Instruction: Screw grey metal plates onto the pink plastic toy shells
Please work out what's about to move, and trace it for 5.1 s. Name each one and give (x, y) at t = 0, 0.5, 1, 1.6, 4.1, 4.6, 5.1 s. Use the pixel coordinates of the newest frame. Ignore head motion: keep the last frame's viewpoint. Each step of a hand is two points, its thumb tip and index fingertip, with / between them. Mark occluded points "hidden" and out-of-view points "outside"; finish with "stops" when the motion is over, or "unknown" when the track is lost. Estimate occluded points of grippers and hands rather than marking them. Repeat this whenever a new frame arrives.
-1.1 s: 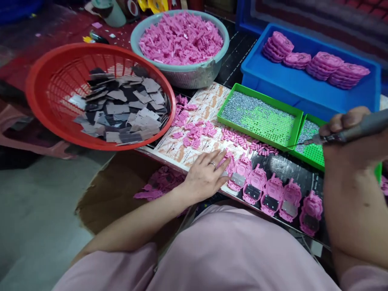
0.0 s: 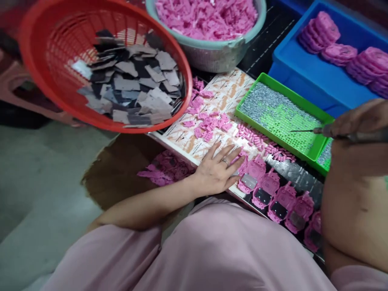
grey electric screwdriver: hidden (303, 156) (298, 154) outside (328, 182) (308, 170) outside
left hand: (238, 177)/(243, 159) (241, 178)/(244, 160) (240, 177)/(243, 161) (236, 173)/(241, 158) (242, 173)/(242, 160) (242, 178)/(246, 163) (254, 184)/(256, 167)

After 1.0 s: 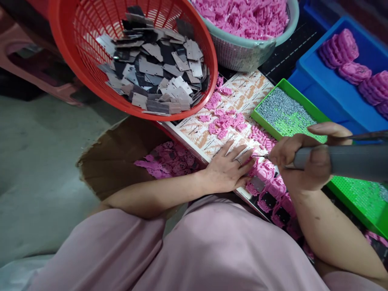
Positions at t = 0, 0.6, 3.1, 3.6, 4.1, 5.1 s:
grey electric screwdriver: (343, 160) outside (374, 192) (352, 177) outside outside
pink toy shell with grey plate: (259, 176) (259, 176) (259, 176) (259, 176) (259, 176) (266, 171)
left hand: (250, 178)/(254, 162) (245, 174)/(252, 159) (254, 174)/(255, 162) (251, 179)/(256, 164) (264, 187)/(267, 170) (272, 183)/(272, 166)
right hand: (307, 149)/(314, 136) outside (372, 173)/(374, 149) (312, 158)/(317, 150) outside outside

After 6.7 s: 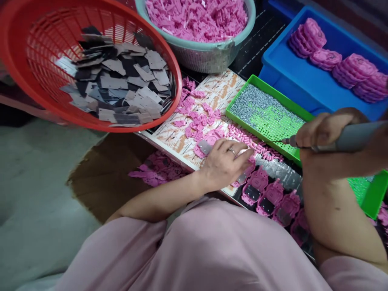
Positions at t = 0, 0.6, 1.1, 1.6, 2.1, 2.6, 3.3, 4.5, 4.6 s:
grey electric screwdriver: (349, 138) (360, 197) (336, 177) outside (379, 100) (370, 177) (374, 210) (381, 183) (375, 207)
left hand: (251, 163)/(253, 151) (259, 169)/(252, 167) (250, 180)/(252, 162) (249, 182)/(247, 164) (252, 185)/(251, 166) (259, 196)/(264, 178) (258, 196)/(262, 177) stops
right hand: outside outside (310, 164)/(315, 151) (387, 109)/outside (319, 101)/(317, 96) outside (327, 192)/(334, 167) outside/(383, 154) outside

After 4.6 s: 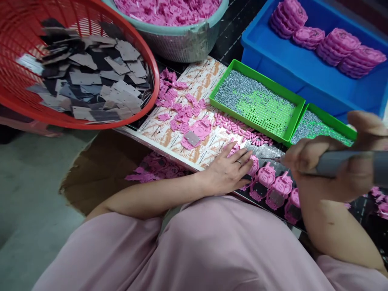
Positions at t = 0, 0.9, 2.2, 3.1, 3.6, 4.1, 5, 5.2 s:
grey electric screwdriver: (343, 164) outside (374, 154) (382, 128) (385, 115) outside outside (386, 172)
pink toy shell with black plate: (249, 170) (246, 159) hidden hidden hidden hidden hidden hidden
pink toy shell with black plate: (263, 182) (264, 182) (266, 169) (267, 170) (268, 170) (269, 176) stops
left hand: (250, 180)/(252, 162) (265, 196)/(269, 170) (267, 185)/(270, 160) (267, 186)/(270, 160) (270, 177)/(268, 158) (276, 163)/(268, 158) (269, 166)/(260, 163) (268, 164)/(264, 164)
right hand: (359, 154)/(361, 117) outside outside unknown

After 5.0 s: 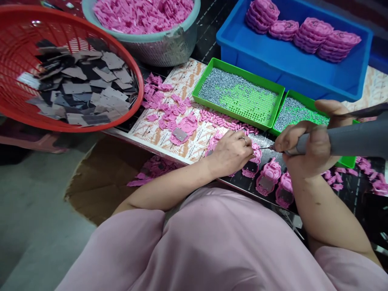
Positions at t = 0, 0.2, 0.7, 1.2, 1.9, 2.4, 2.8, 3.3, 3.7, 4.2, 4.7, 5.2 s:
grey electric screwdriver: (346, 141) (337, 135) (358, 157) (369, 168) (382, 180) (383, 87) (352, 67) (352, 89) (363, 110) outside outside outside
pink toy shell with black plate: (252, 162) (252, 161) (255, 167) (259, 163) (266, 157) (254, 160) (247, 161) (249, 156) stops
pink toy shell with grey plate: (268, 177) (268, 177) (268, 177) (268, 177) (269, 178) (263, 172) stops
left hand: (256, 155)/(248, 154) (256, 154)/(253, 154) (262, 157)/(259, 155) (275, 169)/(270, 167) (268, 192)/(275, 172) (264, 188)/(270, 166) (256, 153)/(255, 148) (265, 123)/(262, 119) (265, 121)/(260, 123) (268, 158)/(263, 157) (274, 165)/(267, 162) (275, 167)/(273, 164)
right hand: (311, 131)/(328, 108) (298, 130)/(305, 115) (382, 151)/(387, 107) unknown

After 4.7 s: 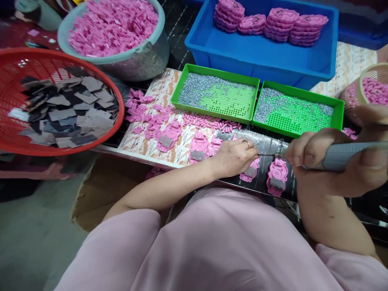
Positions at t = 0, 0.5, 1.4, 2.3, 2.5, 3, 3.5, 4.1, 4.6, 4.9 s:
grey electric screwdriver: (346, 157) (355, 158) (350, 151) (357, 166) (377, 184) outside outside outside outside outside
pink toy shell with grey plate: (250, 167) (250, 167) (249, 164) (251, 167) hidden hidden hidden (248, 154) stops
left hand: (259, 156)/(254, 154) (259, 158)/(259, 155) (249, 150)/(252, 148) (261, 160)/(257, 159) (268, 163)/(264, 162) (278, 166)/(271, 165) (274, 162)/(271, 161) (275, 170)/(273, 170) (278, 170)/(276, 171) (273, 152)/(269, 151)
right hand: (372, 153)/(368, 115) outside/(383, 115) (329, 143)/(350, 116) (387, 163)/(380, 119) outside outside (372, 171)/outside (348, 162)/(360, 145) (365, 162)/(387, 134) (372, 158)/outside

